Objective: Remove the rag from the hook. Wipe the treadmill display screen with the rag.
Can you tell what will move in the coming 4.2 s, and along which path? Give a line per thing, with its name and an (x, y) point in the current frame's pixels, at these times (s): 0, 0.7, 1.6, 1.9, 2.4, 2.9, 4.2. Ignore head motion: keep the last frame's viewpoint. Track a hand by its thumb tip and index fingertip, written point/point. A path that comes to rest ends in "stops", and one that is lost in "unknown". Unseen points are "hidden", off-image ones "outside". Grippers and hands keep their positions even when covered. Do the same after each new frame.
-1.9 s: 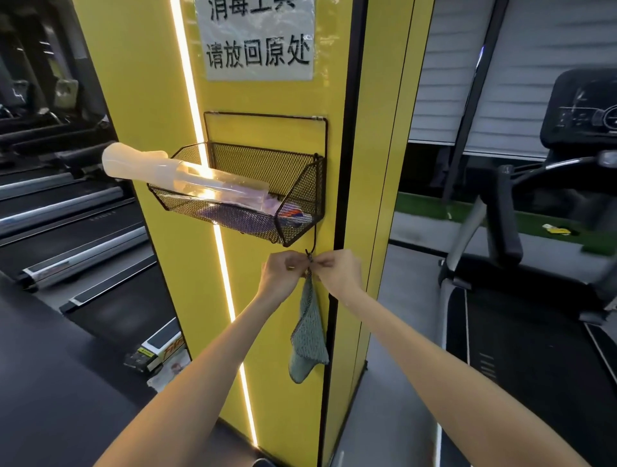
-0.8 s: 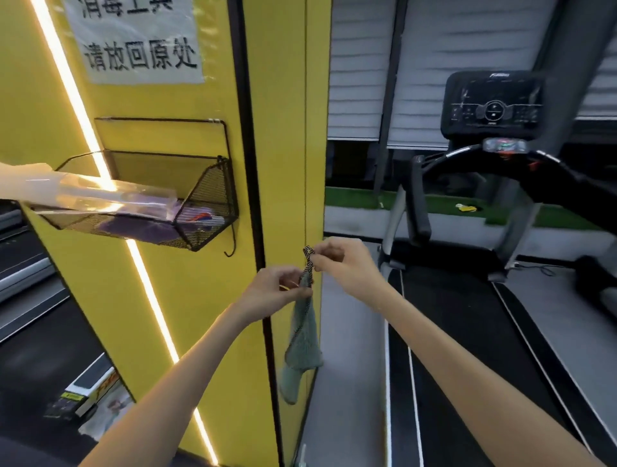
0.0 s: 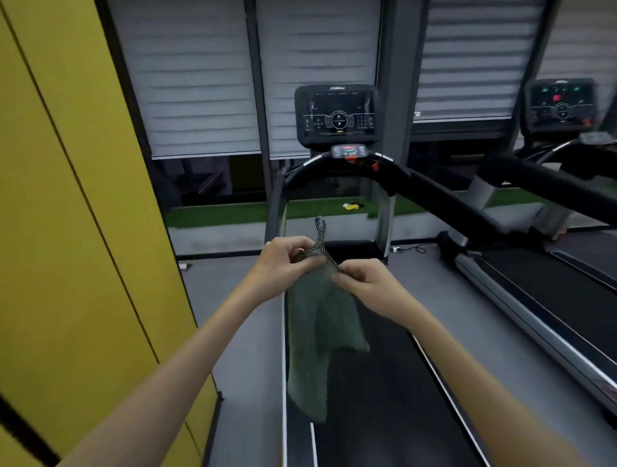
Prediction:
green knitted rag: (320, 323) (401, 232) (373, 115) (366, 103) (352, 115) (348, 112) (350, 122)
left hand: (326, 257)/(324, 255) (400, 216)/(399, 207) (370, 85)/(374, 99) (367, 88)/(366, 88) (349, 109)/(344, 105) (338, 107)/(336, 103) (342, 111)/(341, 112)
right hand: (332, 273)/(334, 287) (403, 181)/(395, 188) (380, 89)/(377, 90) (375, 99)/(369, 101) (362, 106)/(360, 105) (361, 97)/(359, 94) (353, 112)/(354, 113)

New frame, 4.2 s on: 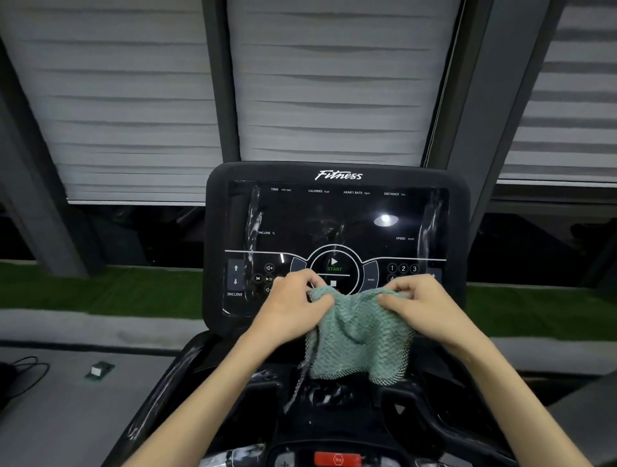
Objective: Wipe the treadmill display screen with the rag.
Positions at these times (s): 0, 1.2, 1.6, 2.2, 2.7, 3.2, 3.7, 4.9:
green knitted rag: (359, 333) (371, 284) (400, 274) (459, 170) (444, 210) (442, 214) (437, 291) (424, 290)
left hand: (331, 294)/(327, 296) (351, 257)/(367, 248) (367, 239)/(377, 235) (367, 198)/(367, 171) stops
right hand: (376, 298)/(377, 308) (382, 279)/(371, 266) (412, 257)/(401, 247) (457, 178)/(453, 164) (429, 227)/(421, 205) (437, 231)/(420, 208) (433, 317)/(410, 287) (447, 309)/(400, 291)

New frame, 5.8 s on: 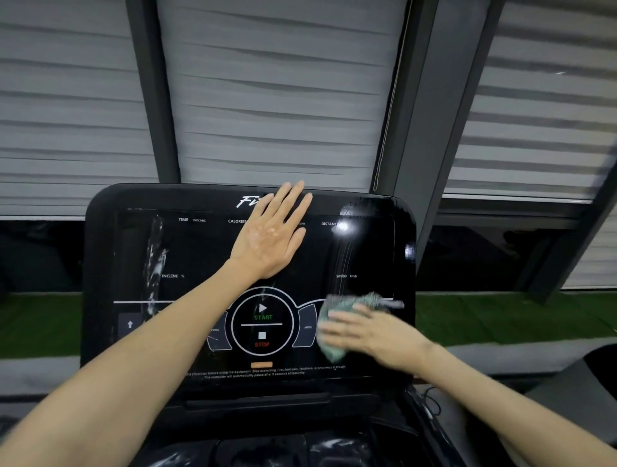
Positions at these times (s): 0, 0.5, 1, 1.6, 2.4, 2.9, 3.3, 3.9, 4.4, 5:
green knitted rag: (348, 324) (337, 279) (341, 245) (311, 347) (279, 351) (288, 205) (268, 337) (279, 208) (257, 320) (231, 301)
left hand: (301, 227)/(303, 194) (299, 227)/(303, 194) (300, 227)/(303, 195) (249, 217)/(253, 184) (228, 223)/(238, 192) (230, 223)/(240, 192) (230, 223)/(240, 191) (229, 223)/(239, 192) (188, 230)/(194, 196) (127, 241)/(127, 205)
right hand: (367, 336)/(322, 331) (352, 309)/(307, 285) (359, 268)/(315, 245) (331, 367)/(286, 360) (301, 376)/(247, 361) (302, 230)/(261, 203) (286, 365)/(238, 351) (287, 238)/(251, 206) (277, 343)/(229, 330) (250, 335)/(198, 309)

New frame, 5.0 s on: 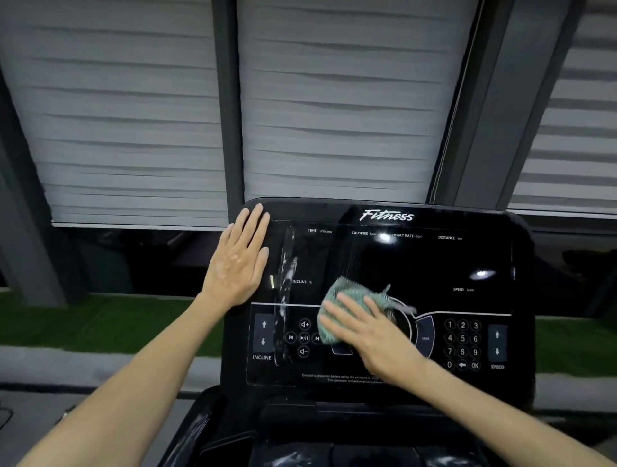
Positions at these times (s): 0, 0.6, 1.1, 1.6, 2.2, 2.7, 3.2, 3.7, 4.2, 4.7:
green knitted rag: (350, 308) (367, 216) (329, 349) (306, 258) (292, 258) (278, 336) (280, 318) (295, 256) (297, 266) (286, 316)
left hand: (263, 248)/(262, 216) (263, 248)/(262, 216) (262, 248)/(262, 216) (263, 248)/(262, 216) (270, 210)/(273, 181) (292, 196)/(301, 172) (290, 196)/(298, 173) (291, 197)/(293, 195) (277, 206)/(285, 190) (260, 214)/(270, 194)
right hand: (368, 341)/(321, 313) (371, 238)/(342, 208) (352, 368)/(302, 358) (319, 288)/(278, 257) (302, 284)/(265, 255) (292, 359)/(258, 352) (298, 348)/(256, 329) (300, 289)/(271, 258) (300, 290)/(273, 269) (303, 333)/(262, 328)

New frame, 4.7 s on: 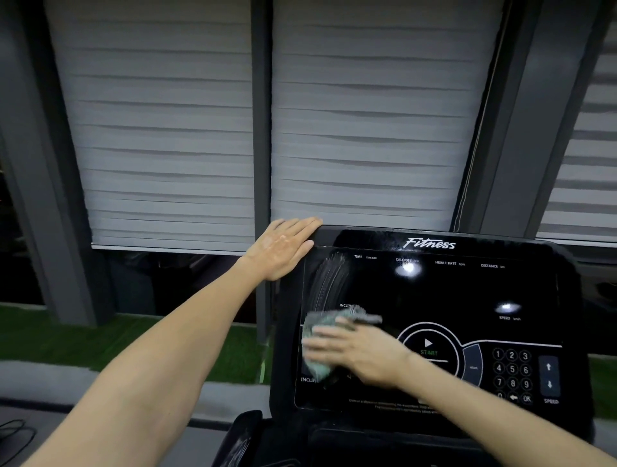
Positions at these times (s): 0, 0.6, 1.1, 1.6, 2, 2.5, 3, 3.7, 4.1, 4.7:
green knitted rag: (332, 339) (323, 378) (321, 330) (363, 344) (423, 303) (411, 328) (411, 340) (415, 344) (335, 253) (328, 236)
left hand: (310, 240)/(317, 222) (311, 239)/(318, 220) (311, 239)/(316, 222) (352, 240)/(356, 241) (413, 300)/(409, 291) (413, 282)/(403, 289) (439, 344)/(434, 326) (411, 335)/(404, 336) (327, 243)/(331, 229) (335, 258)/(341, 239)
right hand: (349, 357)/(308, 350) (337, 391)/(300, 394) (337, 350)/(293, 334) (378, 321)/(359, 299) (439, 276)/(418, 273) (430, 339)/(417, 293) (428, 317)/(412, 309) (430, 316)/(415, 310) (427, 248)/(432, 220) (424, 237)/(422, 225)

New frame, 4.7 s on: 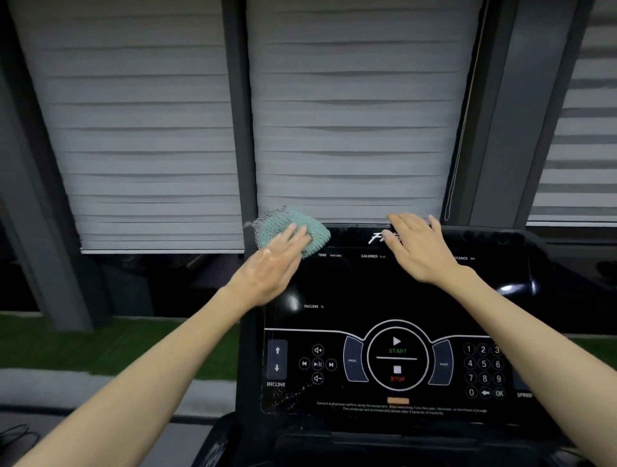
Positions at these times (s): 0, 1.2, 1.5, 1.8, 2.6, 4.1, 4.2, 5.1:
green knitted rag: (289, 235) (299, 244) (284, 339) (288, 279) (287, 297) (291, 233) (330, 232) (406, 231)
left hand: (296, 258)/(304, 238) (296, 250)/(305, 221) (284, 354)/(294, 319) (285, 291)/(294, 260) (281, 307)/(292, 275) (291, 234)/(290, 216) (331, 234)/(329, 217) (413, 231)/(399, 227)
right hand: (387, 232)/(390, 218) (385, 235)/(388, 221) (378, 245)/(395, 216) (368, 286)/(384, 253) (370, 288)/(383, 255) (372, 288)/(380, 253) (372, 287)/(380, 253) (475, 310)/(480, 278)

